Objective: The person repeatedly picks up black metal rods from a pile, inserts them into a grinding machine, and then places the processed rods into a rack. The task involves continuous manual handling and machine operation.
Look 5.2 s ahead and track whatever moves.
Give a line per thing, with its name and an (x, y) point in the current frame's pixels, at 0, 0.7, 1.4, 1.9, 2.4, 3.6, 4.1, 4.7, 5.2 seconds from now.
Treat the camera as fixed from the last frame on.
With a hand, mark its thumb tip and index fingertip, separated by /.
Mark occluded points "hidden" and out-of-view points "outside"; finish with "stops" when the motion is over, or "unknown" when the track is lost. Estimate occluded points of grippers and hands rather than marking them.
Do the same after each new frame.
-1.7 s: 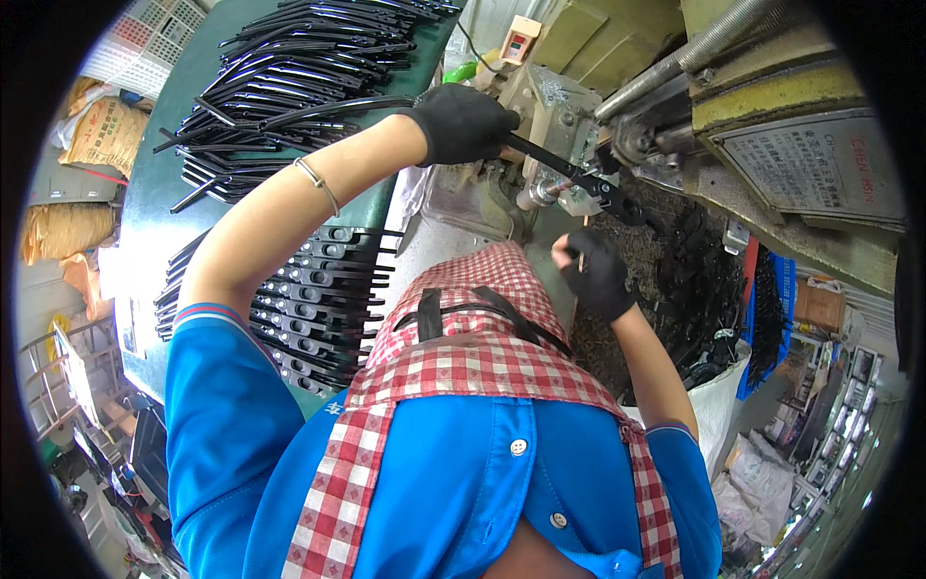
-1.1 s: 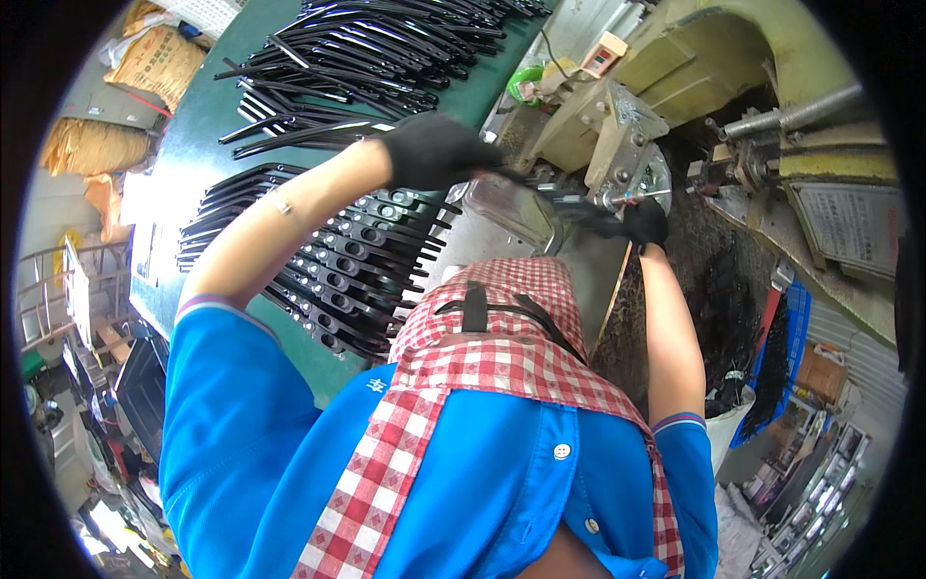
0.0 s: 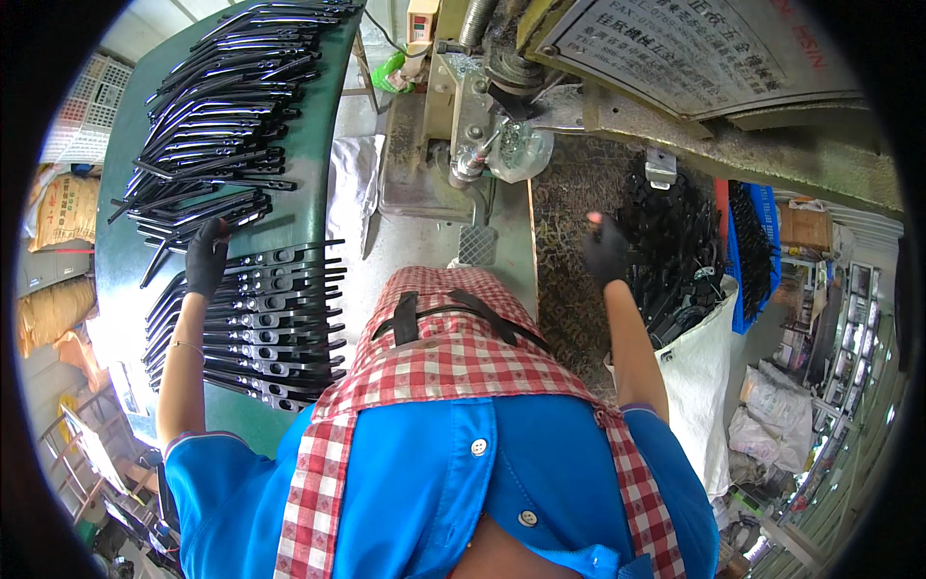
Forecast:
bent black metal rod: (207, 223) (352, 199) (330, 187) (340, 151) (325, 144) (302, 143) (170, 294) (240, 247) (240, 247)
black wiper arm head: hidden (599, 186) (552, 186) (555, 145) (542, 152) (548, 123) (301, 242) (310, 234) (310, 234)
left hand: (224, 240)/(225, 222) (406, 199)/(412, 175) (414, 193)/(388, 178) (429, 150)/(407, 140) (432, 150)/(413, 136) (425, 143)/(442, 124) (240, 247)/(236, 236) (207, 238)/(205, 221) (210, 219)/(217, 201)
right hand: (587, 232)/(591, 217) (631, 191)/(612, 179) (563, 168)/(541, 189) (571, 133)/(565, 150) (554, 137)/(542, 148) (514, 141)/(526, 138) (536, 122)/(531, 122) (546, 167)/(546, 157) (626, 180)/(629, 170)

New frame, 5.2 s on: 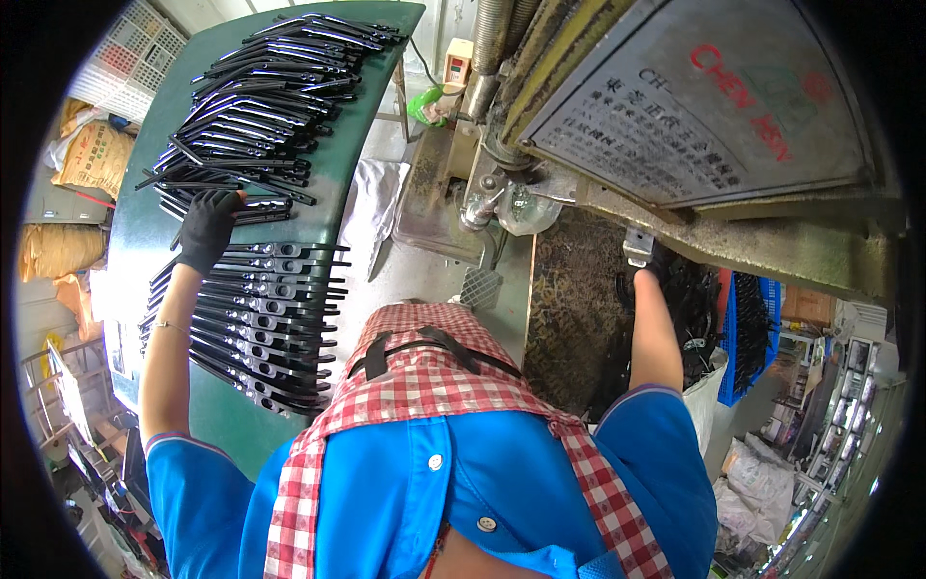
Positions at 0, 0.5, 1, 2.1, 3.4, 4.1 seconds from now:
bent black metal rod: (221, 214) (280, 200) (348, 230) (368, 183) (338, 156) (274, 215)
black wiper arm head: hidden (608, 242) (540, 259) (556, 198) (569, 221) (489, 209)
left hand: (231, 212)/(240, 198) (308, 208)/(328, 189) (407, 246)/(397, 225) (438, 197)/(416, 183) (432, 183)/(430, 164) (386, 212)/(389, 197)
right hand: (632, 245)/(636, 236) (601, 247)/(605, 224) (539, 272)/(527, 244) (541, 196)/(549, 177) (520, 237)/(523, 232) (518, 196)/(524, 193)

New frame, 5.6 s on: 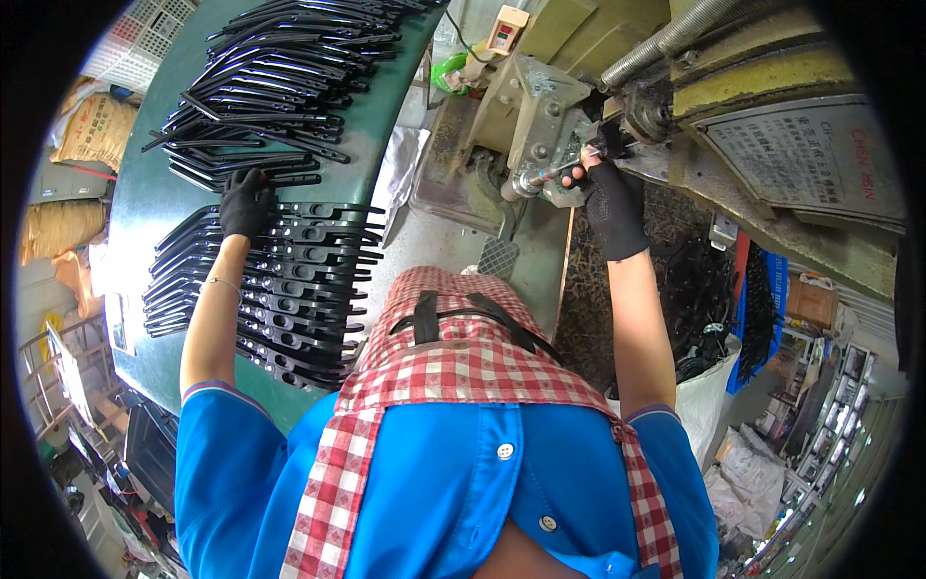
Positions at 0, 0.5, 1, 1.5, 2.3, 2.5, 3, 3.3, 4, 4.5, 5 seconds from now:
bent black metal rod: (253, 210) (280, 210) stops
bent black metal rod: (243, 177) (243, 177) (252, 169) (412, 173) (400, 191) (405, 192) (424, 165) (437, 130) (434, 117) (412, 107) (417, 92)
black wiper arm head: hidden hidden (642, 249) (584, 231) (598, 251) (595, 249) (610, 207) (610, 177) (611, 173) (607, 176) (603, 198)
left hand: (268, 187)/(262, 176) (268, 188)/(262, 174) (271, 179)/(274, 163) (445, 186)/(439, 158) (483, 218)/(454, 206) (480, 221)/(453, 208) (507, 174)/(475, 173) (519, 137)/(481, 138) (521, 139)/(492, 125) (413, 110)/(372, 116) (442, 106)/(454, 90)
right hand: (589, 153)/(590, 144) (589, 154)/(590, 145) (641, 230)/(651, 212) (597, 246)/(592, 223) (600, 235)/(612, 244) (597, 228)/(610, 242) (609, 190)/(617, 185) (625, 174)/(632, 137) (627, 170)/(616, 142) (617, 166)/(612, 137) (607, 210)/(616, 193)

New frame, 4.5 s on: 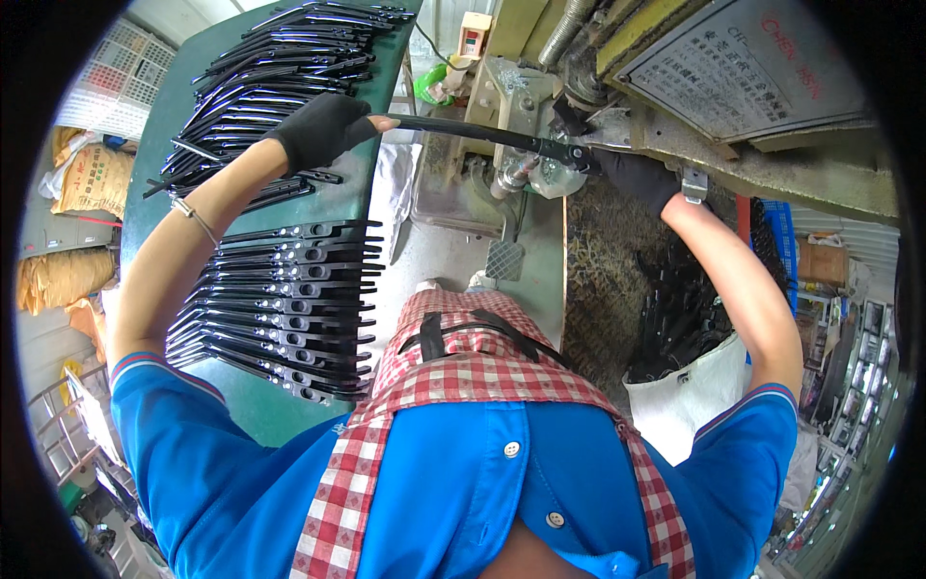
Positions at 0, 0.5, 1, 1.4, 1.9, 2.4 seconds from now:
bent black metal rod: (391, 122) (394, 107) (405, 89) (400, 106) (393, 114) (312, 195)
black wiper arm head: (590, 161) (587, 182) (587, 183) (588, 186) (596, 187) (496, 196)
left hand: (391, 124)/(356, 135) (419, 117)/(428, 100) (426, 101)/(434, 91) (418, 115)/(424, 105) (433, 133)/(436, 111) (366, 193)/(383, 179)
right hand: (599, 150)/(589, 122) (592, 193)/(599, 174) (588, 200)/(600, 187) (596, 199)/(603, 183) (552, 211)/(551, 205) (548, 166)/(553, 164)

